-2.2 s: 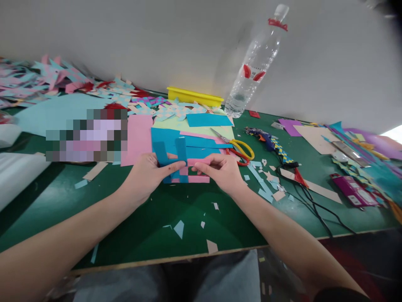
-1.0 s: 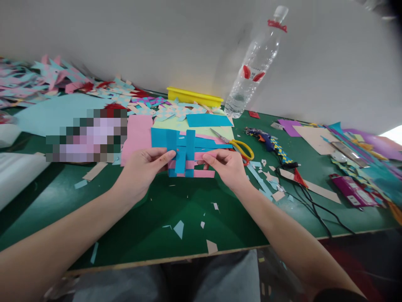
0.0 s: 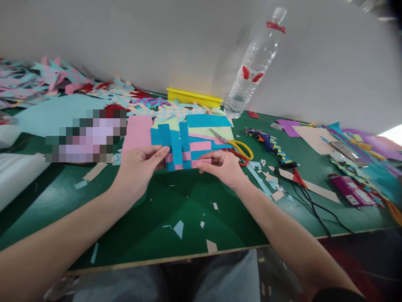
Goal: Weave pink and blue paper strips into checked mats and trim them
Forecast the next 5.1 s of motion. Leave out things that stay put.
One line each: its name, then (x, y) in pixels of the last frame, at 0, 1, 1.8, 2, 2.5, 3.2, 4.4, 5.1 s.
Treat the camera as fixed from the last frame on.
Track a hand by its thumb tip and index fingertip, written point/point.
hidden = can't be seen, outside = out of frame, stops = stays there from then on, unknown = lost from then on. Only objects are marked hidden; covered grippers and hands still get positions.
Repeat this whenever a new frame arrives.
pink and blue woven paper mat: (180, 152) (182, 147) (182, 146) (181, 145) (182, 146) (181, 146) (185, 147) (189, 170)
left hand: (171, 149)/(171, 152) (179, 157)/(177, 156) (178, 156)/(173, 153) (178, 156)/(173, 153) (178, 157)/(174, 152) (177, 155)/(174, 152) (175, 154)/(173, 154) (183, 157)/(185, 158)
right hand: (198, 163)/(198, 162) (202, 157)/(197, 163) (204, 158)/(205, 161) (204, 157)/(205, 160) (206, 155)/(204, 159) (205, 155)/(203, 158) (223, 137)/(215, 143) (199, 164)/(198, 163)

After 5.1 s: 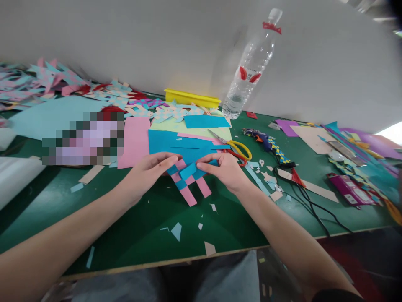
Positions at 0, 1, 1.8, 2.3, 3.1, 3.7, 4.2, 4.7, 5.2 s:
pink and blue woven paper mat: (187, 172) (189, 166) (188, 162) (185, 167) (184, 170) (185, 174) (190, 191) (192, 200) (191, 201)
left hand: (180, 158)/(182, 160) (179, 155)/(183, 158) (187, 166)/(186, 162) (187, 171)/(186, 159) (186, 178)/(186, 166) (187, 175)/(188, 169) (191, 190)/(192, 189) (190, 196)/(191, 197) (191, 196)/(191, 198)
right hand: (197, 166)/(196, 165) (208, 151)/(207, 155) (208, 150)/(204, 154) (199, 160)/(198, 158) (197, 167)/(195, 164) (196, 169)/(191, 171) (192, 176)/(183, 171) (191, 188)/(189, 184) (191, 187)/(190, 183)

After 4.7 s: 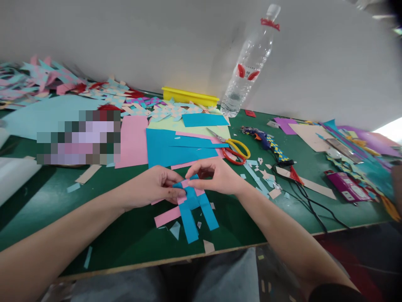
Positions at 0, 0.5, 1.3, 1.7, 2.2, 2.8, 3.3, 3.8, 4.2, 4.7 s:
pink and blue woven paper mat: (190, 199) (189, 199) (188, 200) (187, 199) (186, 191) (189, 178) (186, 183) (186, 187) (186, 192) (185, 180)
left hand: (189, 194)/(190, 196) (189, 195)/(189, 197) (189, 196)/(187, 198) (188, 197)/(188, 196) (187, 182)/(185, 176) (182, 170)/(179, 160) (183, 179)/(180, 167) (182, 176)/(181, 175) (182, 187)/(184, 187) (179, 174)/(180, 172)
right hand: (189, 187)/(187, 183) (189, 185)/(188, 181) (195, 184)/(192, 180) (195, 187)/(196, 182) (196, 179)/(198, 174) (198, 165)/(201, 164) (196, 170)/(198, 167) (194, 174)/(196, 171) (193, 176)/(194, 174) (236, 145)/(237, 142)

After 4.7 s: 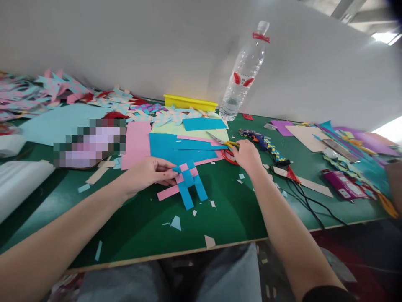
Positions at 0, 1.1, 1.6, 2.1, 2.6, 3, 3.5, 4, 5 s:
pink and blue woven paper mat: (187, 179) (176, 157) (176, 162) (179, 168) (179, 166) (178, 165) (175, 154) (181, 156) (194, 152)
scissors with yellow and red handles: (227, 145) (227, 128) (217, 148) (209, 164) (207, 167) (208, 164) (214, 146) (218, 145) (224, 141)
left hand: (181, 173)/(181, 172) (167, 154)/(168, 151) (168, 156)/(169, 152) (172, 162)/(175, 156) (172, 161)/(173, 155) (170, 157)/(172, 153) (164, 148)/(165, 144) (170, 153)/(172, 146) (179, 157)/(187, 151)
right hand: (234, 146)/(235, 143) (231, 142)/(233, 129) (216, 161)/(220, 144) (212, 180)/(211, 159) (215, 174)/(211, 163) (214, 174)/(215, 166) (216, 157)/(219, 146) (209, 156)/(213, 153) (210, 151)/(216, 153)

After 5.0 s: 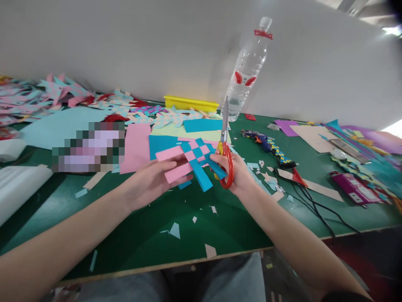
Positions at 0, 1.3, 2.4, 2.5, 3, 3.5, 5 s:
pink and blue woven paper mat: (193, 156) (190, 155) (173, 150) (173, 150) (173, 150) (171, 150) (171, 148)
scissors with yellow and red handles: (224, 144) (219, 145) (203, 160) (203, 161) (205, 159) stops
left hand: (177, 162)/(186, 155) (184, 157)/(191, 154) (165, 154)/(171, 150) (165, 154)/(171, 150) (165, 156)/(171, 151) (162, 155)/(168, 152) (162, 155)/(168, 153)
right hand: (210, 154)/(217, 157) (204, 160)/(213, 156) (207, 167)/(209, 152) (206, 167)/(208, 152) (209, 165)/(211, 152) (212, 162)/(213, 151) (215, 162)/(215, 155)

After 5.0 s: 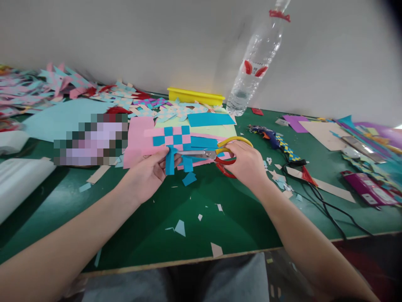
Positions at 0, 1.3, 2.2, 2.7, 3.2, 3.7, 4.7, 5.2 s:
scissors with yellow and red handles: (214, 154) (215, 152) (215, 153) (215, 153) (216, 153) (217, 152) (216, 154) (221, 147)
left hand: (167, 150)/(173, 148) (167, 149)/(172, 143) (174, 153)/(176, 143) (179, 155)/(178, 143) (180, 155)/(179, 140) (179, 155)/(180, 139) (176, 157)/(175, 139) (176, 155)/(178, 145)

